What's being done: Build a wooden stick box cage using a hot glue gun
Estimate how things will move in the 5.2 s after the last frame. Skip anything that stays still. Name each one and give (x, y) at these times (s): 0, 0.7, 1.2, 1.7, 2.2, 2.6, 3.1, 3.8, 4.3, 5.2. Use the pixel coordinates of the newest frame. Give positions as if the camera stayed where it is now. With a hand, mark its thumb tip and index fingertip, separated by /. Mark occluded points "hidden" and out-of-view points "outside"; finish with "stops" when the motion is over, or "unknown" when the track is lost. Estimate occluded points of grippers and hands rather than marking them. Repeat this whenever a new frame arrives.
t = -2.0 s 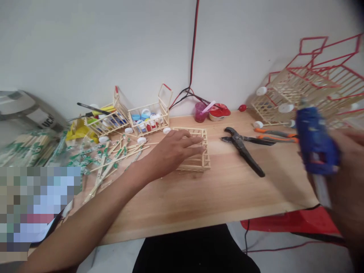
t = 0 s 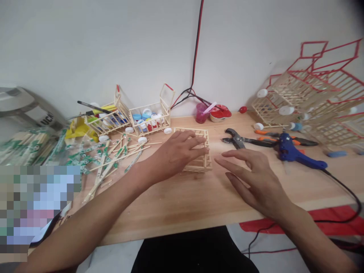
left hand: (194, 153)/(207, 152) (195, 154)/(208, 151) (196, 154)/(208, 151) (198, 155)/(208, 151) (198, 155)/(207, 151) (199, 155)/(208, 151) (197, 155)/(209, 151) (196, 155)/(208, 151) (199, 163)/(207, 164) (199, 165)/(205, 166)
right hand: (232, 172)/(218, 162) (221, 175)/(207, 166) (218, 176)/(206, 166) (217, 176)/(206, 164) (217, 176)/(206, 164) (220, 171)/(209, 157) (217, 149)/(206, 136) (216, 151)/(204, 137) (217, 151)/(206, 139) (213, 151)/(202, 141)

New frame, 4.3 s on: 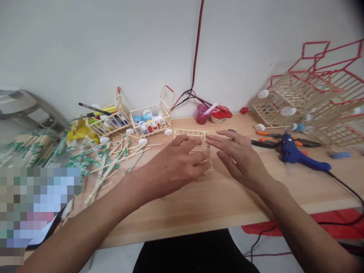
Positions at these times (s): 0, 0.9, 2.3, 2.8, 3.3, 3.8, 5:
left hand: (200, 165)/(208, 165) (200, 167)/(205, 168) (198, 167)/(209, 164) (192, 156)/(208, 151) (194, 153)/(209, 150) (178, 142)/(192, 137) (166, 167)/(170, 138)
right hand: (218, 152)/(206, 141) (214, 152)/(203, 142) (214, 151)/(203, 141) (244, 137)/(225, 130) (225, 147)/(212, 140) (229, 144)/(217, 139) (213, 156)/(208, 158)

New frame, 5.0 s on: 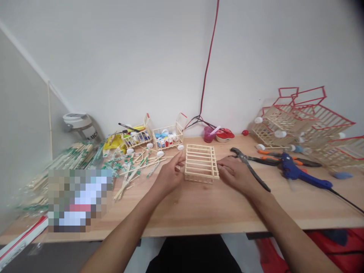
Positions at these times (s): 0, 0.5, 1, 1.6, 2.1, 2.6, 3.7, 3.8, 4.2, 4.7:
blue hot glue gun: (294, 169) (294, 169) (294, 169) (294, 169) (294, 169) (294, 169) (322, 163) (320, 157) (263, 177) (256, 176)
wooden stick box cage: (201, 163) (202, 162) (205, 158) (207, 155) (207, 155) (203, 161) (206, 164) stops
left hand: (181, 173)/(185, 150) (186, 175)/(186, 150) (190, 173)/(192, 151) (192, 172)/(192, 152) (192, 171)/(191, 152) (187, 177)/(193, 158) (184, 179)/(196, 160) stops
right hand: (220, 167)/(216, 169) (220, 166)/(215, 166) (223, 154)/(218, 153) (223, 147)/(217, 147) (223, 148)/(217, 148) (227, 164)/(220, 159) (302, 169)/(317, 178) (302, 164)/(303, 174) (256, 184)/(252, 192) (253, 181)/(247, 189)

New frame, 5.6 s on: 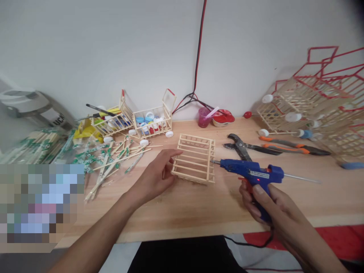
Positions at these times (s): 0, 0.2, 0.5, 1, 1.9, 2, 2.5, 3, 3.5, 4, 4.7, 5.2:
blue hot glue gun: (254, 175) (254, 176) (255, 176) (255, 177) (256, 175) (256, 175) (255, 171) (254, 170) (254, 170) (257, 166) (253, 164) (254, 165)
right hand: (251, 183)/(246, 193) (250, 184)/(248, 198) (250, 184)/(246, 196) (249, 185)/(253, 206) (250, 186)/(253, 204) (250, 185)/(254, 205) (248, 180)/(249, 197) (248, 181)/(249, 197) (247, 180)/(252, 201) (249, 175)/(251, 191) (247, 173)/(251, 193) (247, 173)/(251, 191)

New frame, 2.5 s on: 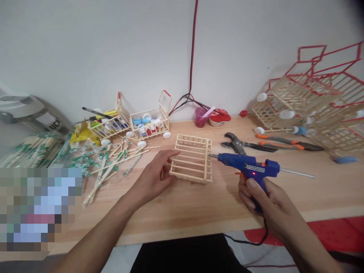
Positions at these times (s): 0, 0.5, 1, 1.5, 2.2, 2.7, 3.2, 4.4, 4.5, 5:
blue hot glue gun: (251, 168) (249, 167) (249, 167) (252, 164) (249, 162) (249, 162) (257, 160) (252, 179) stops
left hand: (168, 176)/(180, 155) (168, 176)/(180, 154) (168, 176)/(181, 154) (168, 176)/(180, 154) (169, 175)/(180, 154) (169, 176)/(181, 154) (168, 163)/(173, 146) (191, 169)/(203, 158) stops
right hand: (245, 178)/(247, 194) (244, 179)/(247, 195) (243, 178)/(250, 199) (245, 173)/(248, 189) (243, 171)/(248, 191) (243, 171)/(248, 189) (256, 167)/(244, 174) (249, 188)/(245, 205) (248, 188)/(244, 203) (246, 190)/(253, 208)

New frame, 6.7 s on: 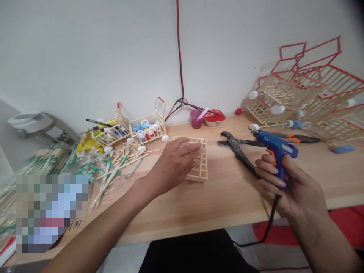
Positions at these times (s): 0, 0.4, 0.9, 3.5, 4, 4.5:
left hand: (193, 161)/(204, 151) (199, 161)/(204, 154) (199, 160)/(205, 155) (163, 175)/(169, 162) (134, 204)/(139, 189) (134, 182)/(143, 172)

